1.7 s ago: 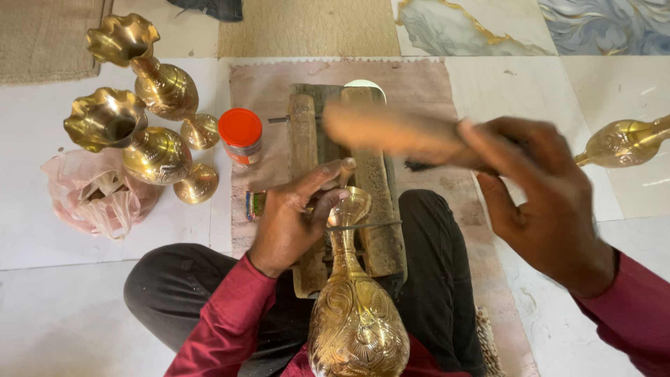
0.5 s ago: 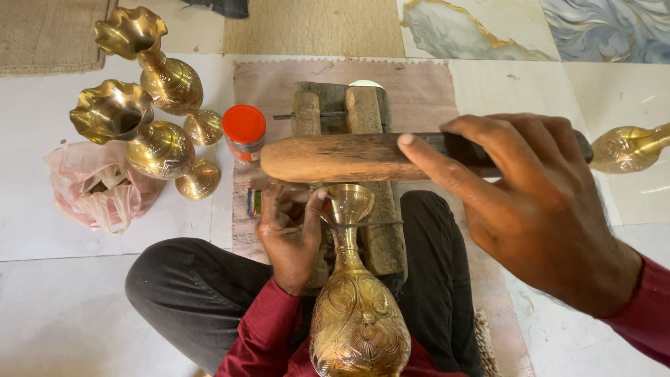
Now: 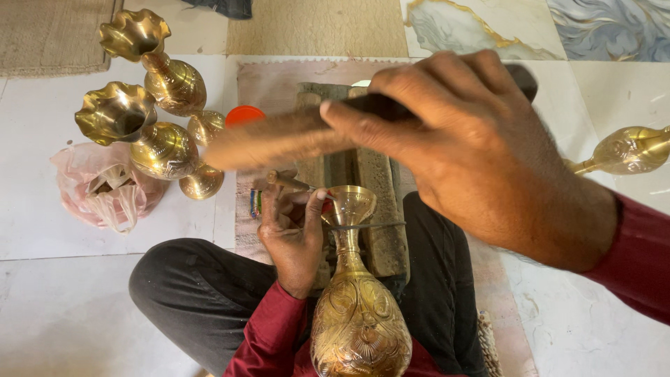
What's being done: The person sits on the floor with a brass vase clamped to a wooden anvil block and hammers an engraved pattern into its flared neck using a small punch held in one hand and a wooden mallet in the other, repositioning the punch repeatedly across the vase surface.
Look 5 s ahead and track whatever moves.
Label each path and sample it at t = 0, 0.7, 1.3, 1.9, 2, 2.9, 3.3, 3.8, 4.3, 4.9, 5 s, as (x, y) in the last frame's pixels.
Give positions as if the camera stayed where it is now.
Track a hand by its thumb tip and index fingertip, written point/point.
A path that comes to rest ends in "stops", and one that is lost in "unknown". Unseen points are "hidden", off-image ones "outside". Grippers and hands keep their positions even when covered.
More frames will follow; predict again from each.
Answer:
wooden mallet stick: (366, 120) (442, 131) (457, 175) (481, 165) (487, 152) (437, 131) (392, 139) (415, 145) (406, 141) (314, 121) (317, 119)
small engraving punch: (298, 185) (322, 182) (343, 184) (360, 180) (360, 178) (324, 183) (318, 188) (310, 194) (294, 195) stops
left hand: (321, 193)/(291, 170) (332, 193)/(317, 160) (342, 197)/(352, 166) (349, 199)/(368, 170) (348, 197)/(366, 166) (335, 192)/(328, 164) (332, 198)/(318, 175) (330, 199)/(315, 189) (317, 198)/(300, 189) (314, 197)/(281, 180) (315, 197)/(284, 180)
right hand: (395, 142)/(337, 118) (467, 152)/(409, 113) (496, 194)/(489, 165) (496, 203)/(510, 160) (492, 199)/(514, 153) (474, 149)/(413, 125) (448, 154)/(386, 128) (426, 170)/(359, 141) (443, 163)/(376, 133) (355, 136)/(275, 112) (346, 139)/(272, 118)

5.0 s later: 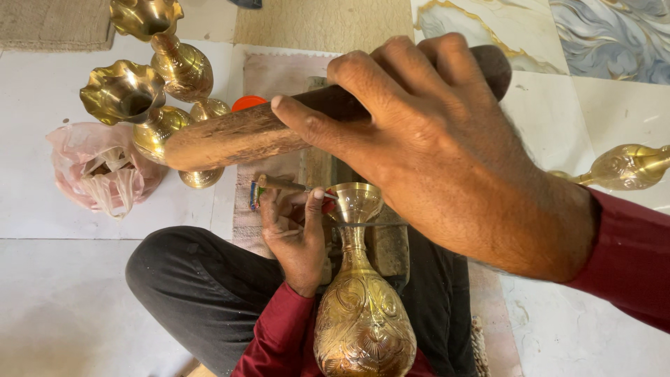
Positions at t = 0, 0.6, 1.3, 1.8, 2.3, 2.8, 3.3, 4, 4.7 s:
wooden mallet stick: (337, 112) (403, 113) (430, 159) (457, 162) (427, 144) (409, 132) (403, 139) (422, 147) (496, 179)
small engraving punch: (293, 187) (313, 182) (341, 181) (352, 183) (343, 183) (316, 187) (306, 193) (302, 175) (372, 194)
left hand: (319, 193)/(288, 174) (327, 189)/(304, 161) (339, 195)/(338, 168) (331, 201)/(357, 171) (337, 201)/(343, 173) (328, 195)/(318, 183) (323, 200)/(308, 193) (313, 187)/(305, 164) (351, 204)/(379, 179)
right hand: (363, 134)/(292, 107) (419, 142)/(343, 108) (480, 184)/(451, 152) (495, 200)/(489, 154) (471, 171)/(437, 144) (437, 157)/(365, 124) (375, 179)/(333, 139) (474, 185)/(455, 132) (503, 213)/(527, 171)

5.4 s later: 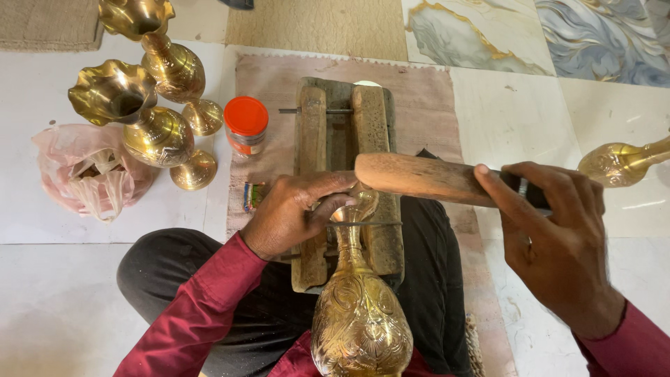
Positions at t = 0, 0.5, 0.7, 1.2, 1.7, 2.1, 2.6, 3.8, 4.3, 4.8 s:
wooden mallet stick: (466, 184) (459, 181) (475, 161) (450, 166) (436, 166) (434, 176) (411, 187) (424, 179) (431, 172) (468, 172)
small engraving punch: (354, 190) (342, 193) (348, 195) (341, 198) (334, 200) hidden hidden hidden (289, 187) (355, 171)
left hand: (348, 203)/(359, 175) (344, 204)/(354, 179) (336, 207)/(351, 181) (329, 208)/(343, 187) (326, 209)/(336, 194) (324, 208)/(330, 194) (313, 213)/(317, 199) (304, 222)/(307, 211) (299, 195)/(288, 174) (344, 190)/(366, 160)
right hand: (498, 207)/(491, 172) (496, 206)/(484, 175) (495, 202)/(492, 162) (487, 195)/(469, 163) (483, 189)/(455, 154) (478, 194)/(447, 158) (468, 200)/(439, 168) (436, 204)/(387, 186) (476, 203)/(459, 155) (487, 205)/(496, 155)

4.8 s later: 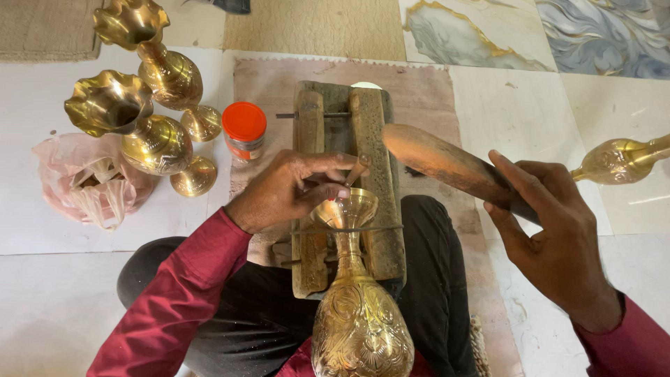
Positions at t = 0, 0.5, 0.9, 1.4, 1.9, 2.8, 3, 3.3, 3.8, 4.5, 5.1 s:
wooden mallet stick: (469, 174) (469, 146) (488, 149) (489, 178) (461, 200) (464, 174) (468, 177) (501, 182) (460, 210) (480, 206) (479, 203)
small engraving punch: (354, 175) (352, 176) (349, 182) (362, 203) (363, 198) (370, 174) (372, 174) (375, 189) (374, 200) (390, 184) (393, 183)
left hand: (343, 194)/(365, 163) (341, 197)/(359, 164) (342, 198)/(355, 171) (340, 210)/(365, 187) (342, 208)/(369, 185) (351, 193)/(375, 157) (350, 192)/(375, 158) (356, 208)/(386, 175) (355, 212)/(388, 192) (365, 197)/(394, 171) (373, 198)/(398, 169)
right hand: (489, 207)/(497, 156) (486, 190)/(470, 146) (497, 191)/(515, 139) (486, 212)/(499, 172) (494, 222)/(497, 186) (492, 203)/(501, 163) (495, 207)/(502, 168) (495, 219)/(521, 175) (481, 233)/(501, 206) (480, 239)/(499, 200) (478, 232)/(499, 199)

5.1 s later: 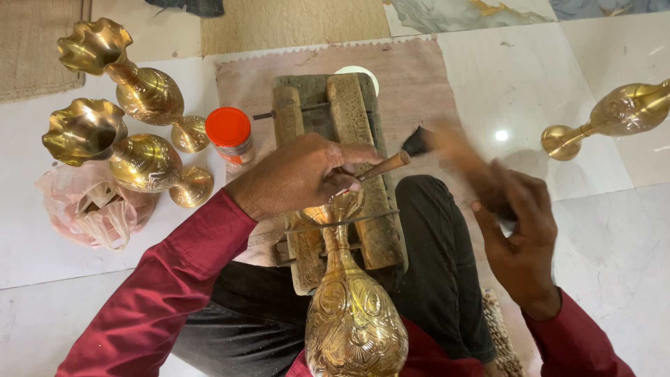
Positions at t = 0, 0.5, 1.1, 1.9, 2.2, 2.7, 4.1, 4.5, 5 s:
wooden mallet stick: (476, 176) (478, 179) (464, 207) (475, 201) (482, 200) (473, 202) (488, 216) (469, 211) (461, 151)
small engraving punch: (381, 169) (387, 174) (391, 196) (398, 177) (397, 174) (402, 175) (403, 190) (363, 131) (356, 159)
left hand: (363, 188)/(384, 153) (365, 190)/(393, 164) (362, 206)/(394, 185) (360, 192)/(398, 168) (355, 191)/(398, 168) (365, 186)/(402, 168) (373, 199)/(405, 181) (360, 166)/(365, 123) (351, 183)/(358, 139)
right hand: (479, 207)/(496, 169) (476, 217)/(493, 174) (474, 236)/(494, 205) (469, 241)/(485, 203) (469, 238)/(489, 203) (477, 234)/(492, 200) (458, 255)/(481, 220) (457, 249)/(463, 213) (477, 200)/(492, 145)

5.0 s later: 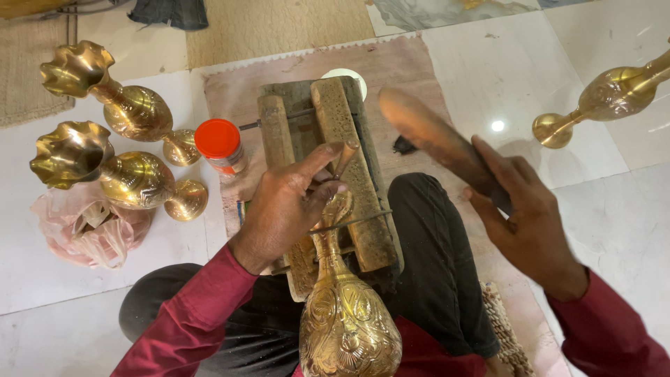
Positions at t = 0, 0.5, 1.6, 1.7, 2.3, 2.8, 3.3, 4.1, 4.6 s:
wooden mallet stick: (448, 148) (440, 139) (448, 135) (459, 125) (418, 119) (431, 114) (425, 114) (406, 96) (411, 96)
small engraving punch: (343, 162) (344, 162) (351, 154) (341, 155) (329, 159) (335, 153) (317, 162) (320, 156) (322, 157)
left hand: (340, 187)/(344, 143) (346, 184)/(346, 140) (339, 184)/(351, 140) (339, 185)/(340, 139) (327, 187)/(326, 142) (333, 188)/(331, 144) (317, 186)/(311, 142) (324, 186)/(315, 141) (322, 185)/(316, 139)
right hand: (468, 195)/(478, 139) (481, 168)/(465, 116) (492, 165)/(471, 115) (486, 170)/(478, 111) (471, 141)/(442, 96) (475, 136)/(454, 91) (470, 149)/(447, 93) (452, 118)/(424, 61) (458, 119)/(434, 60)

